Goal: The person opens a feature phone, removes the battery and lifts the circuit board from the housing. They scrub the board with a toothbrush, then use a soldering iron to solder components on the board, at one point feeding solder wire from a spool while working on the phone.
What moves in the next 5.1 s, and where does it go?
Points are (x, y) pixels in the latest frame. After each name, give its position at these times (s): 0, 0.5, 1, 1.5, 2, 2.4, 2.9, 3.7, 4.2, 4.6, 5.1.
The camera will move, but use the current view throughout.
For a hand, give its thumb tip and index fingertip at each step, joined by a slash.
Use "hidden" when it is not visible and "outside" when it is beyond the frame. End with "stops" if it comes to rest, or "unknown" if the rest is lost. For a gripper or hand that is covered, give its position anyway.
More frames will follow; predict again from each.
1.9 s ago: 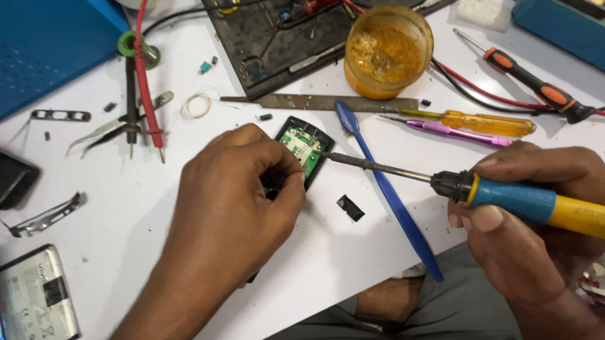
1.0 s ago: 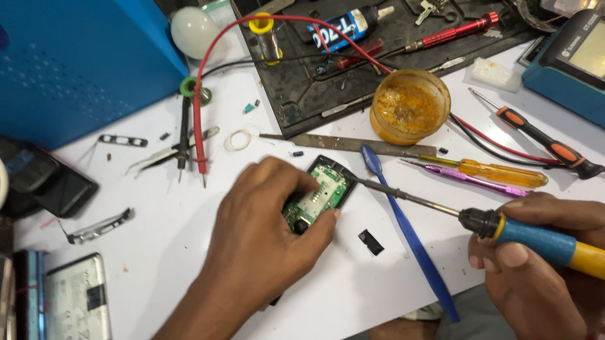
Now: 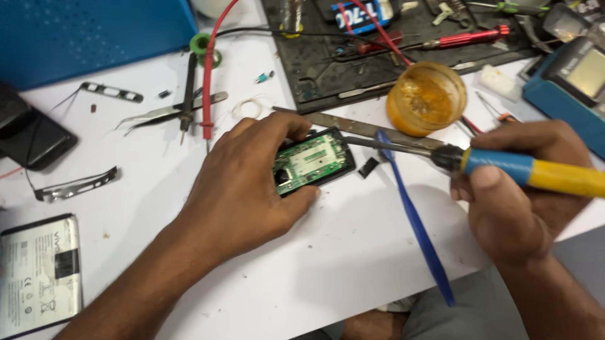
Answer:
blue and yellow soldering iron: (482, 163) (491, 170) (484, 172) (485, 171) (485, 169) (491, 169) (490, 167) (491, 167) (501, 168) (496, 168) (492, 169)
black phone housing with green circuit board: (301, 165) (305, 163) (314, 161) (312, 158) (310, 160) (284, 174) stops
left hand: (309, 191)/(302, 133) (306, 186)/(297, 174) (307, 188)/(306, 170) (306, 189)/(306, 180) (308, 185)/(304, 159) (251, 81)/(252, 56) (267, 69)/(268, 63) (290, 127)/(296, 117) (295, 140)/(301, 131) (300, 142)/(296, 139) (312, 122)/(312, 124)
right hand: (488, 166)/(490, 144) (521, 179)/(504, 160) (512, 176)/(502, 156) (513, 176)/(502, 157) (513, 176)/(503, 161) (509, 170)/(502, 155) (504, 168)/(498, 155) (525, 176)/(509, 161) (538, 175)/(513, 168) (534, 178)/(507, 159) (532, 180)/(507, 158)

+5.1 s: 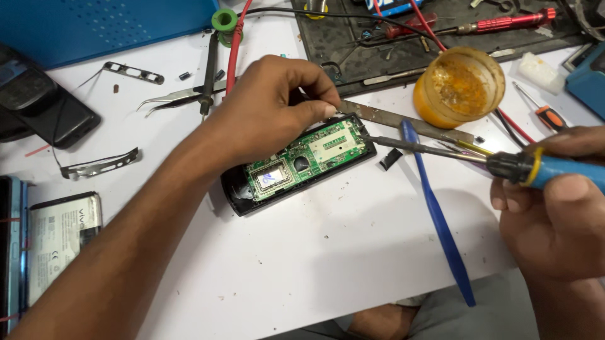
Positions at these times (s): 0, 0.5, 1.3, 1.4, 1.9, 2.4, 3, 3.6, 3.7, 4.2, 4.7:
blue and yellow soldering iron: (525, 168) (534, 175) (527, 171) (536, 168) (536, 169) (535, 178) (514, 185) (515, 185) (510, 184) (494, 183) (490, 188)
black phone housing with green circuit board: (300, 163) (298, 167) (308, 181) (305, 179) (311, 191) (313, 192) stops
left hand: (333, 111)/(332, 113) (303, 116)/(303, 119) (287, 139)/(287, 141) (281, 129)/(282, 132) (289, 129)/(290, 129) (309, 137)/(311, 135) (310, 135)/(313, 132) (321, 142)/(323, 139) (325, 139)/(326, 135) stops
right hand: (570, 182)/(543, 157) (588, 195)/(547, 196) (562, 182)/(536, 183) (543, 175)/(537, 181) (586, 187)/(553, 192) (518, 195)/(528, 195) (521, 178)/(521, 174) (513, 179)/(512, 178) (527, 184)/(512, 186) (513, 195)/(523, 174) (499, 206)/(516, 176)

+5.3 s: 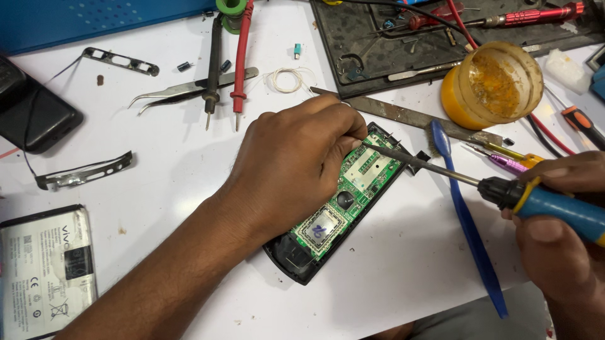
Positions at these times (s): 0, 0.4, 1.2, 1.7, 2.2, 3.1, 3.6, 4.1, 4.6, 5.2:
blue and yellow soldering iron: (520, 195) (520, 197) (522, 193) (520, 191) (529, 192) (522, 189) (519, 194) (523, 188) (557, 163) outside
left hand: (351, 142)/(355, 139) (350, 141)/(356, 138) (350, 138)/(354, 138) (348, 137)/(355, 136) (353, 138)/(355, 136) (350, 137)/(357, 134) (348, 138)/(357, 134) (352, 135)/(354, 135) (354, 138)/(351, 138) (353, 129)/(344, 130)
right hand: (531, 210)/(546, 184) (541, 208)/(546, 181) (543, 213)/(549, 182) (541, 206)/(546, 173) (551, 208)/(551, 181) (550, 201)/(546, 179) (535, 196)/(542, 183) (552, 197)/(548, 172) outside/(583, 168) outside

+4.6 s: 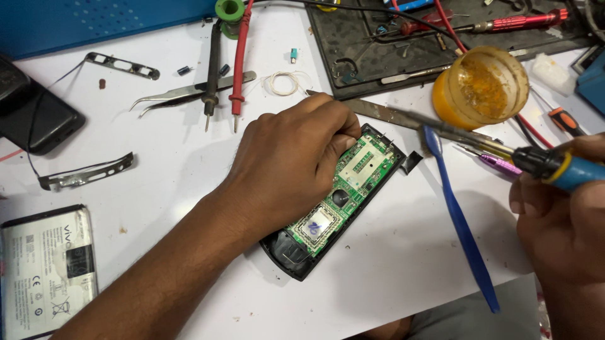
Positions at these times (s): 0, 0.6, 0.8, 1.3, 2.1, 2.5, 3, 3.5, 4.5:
blue and yellow soldering iron: (544, 163) (588, 142) (598, 144) (579, 160) (571, 169) (582, 169) (593, 162) (585, 124) (572, 126)
yellow solder wire spool: (327, 5) (327, 5) (327, 5) (327, 5) outside outside outside (384, 113) (396, 127)
red multimeter probe: (239, 70) (239, 70) (239, 70) (239, 70) (234, 104) (231, 122) (241, 106) (255, 84) (255, 84)
left hand: (349, 139)/(346, 139) (347, 131)/(339, 132) (340, 119)/(332, 124) (289, 67)/(283, 91) outside outside outside (387, 146)/(384, 141) (396, 167)/(393, 154)
right hand: (589, 193)/(567, 168) outside outside/(602, 148) (588, 150)/(573, 150) (549, 160)/(554, 148) (566, 158)/(558, 151) (587, 143)/(569, 139) outside/(568, 135) outside/(559, 140)

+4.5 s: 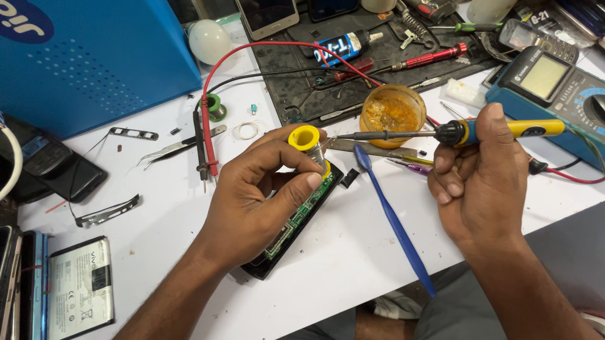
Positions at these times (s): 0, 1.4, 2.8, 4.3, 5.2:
blue and yellow soldering iron: (463, 132) (466, 135) (458, 151) (452, 154) (422, 185)
yellow solder wire spool: (310, 151) (279, 48) (268, 72) stops
left hand: (315, 180)/(317, 171) (282, 45)/(278, 46) (287, 185)/(289, 183) stops
right hand: (505, 111)/(459, 145) (503, 115)/(462, 147) (481, 139)/(462, 172) (493, 139)/(460, 159) (438, 189)/(436, 173)

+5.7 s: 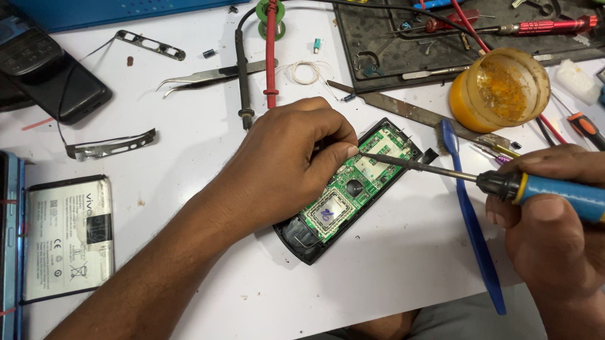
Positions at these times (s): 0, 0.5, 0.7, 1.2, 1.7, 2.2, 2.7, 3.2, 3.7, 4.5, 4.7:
blue and yellow soldering iron: (516, 187) (516, 188) (516, 188) (516, 189) (514, 189) (511, 191) (518, 193) (519, 187) (521, 187) (529, 185) (531, 184)
left hand: (352, 152)/(348, 156) (353, 152)/(349, 154) (354, 151)/(350, 154) (352, 153)/(348, 156) (352, 153)/(348, 155) (350, 153)/(346, 155) (350, 153)/(346, 155) (351, 152)/(346, 155) (349, 153)/(342, 154) (347, 143)/(344, 150) (338, 145)/(345, 144)
right hand: (547, 200)/(535, 165) (547, 199)/(535, 165) (545, 200)/(535, 165) (547, 198)/(534, 165) (544, 200)/(534, 167) (539, 199)/(536, 171) (554, 202)/(536, 185) (550, 197)/(540, 167) (549, 195)/(539, 170) (564, 195)/(549, 173) (569, 197)/(551, 180)

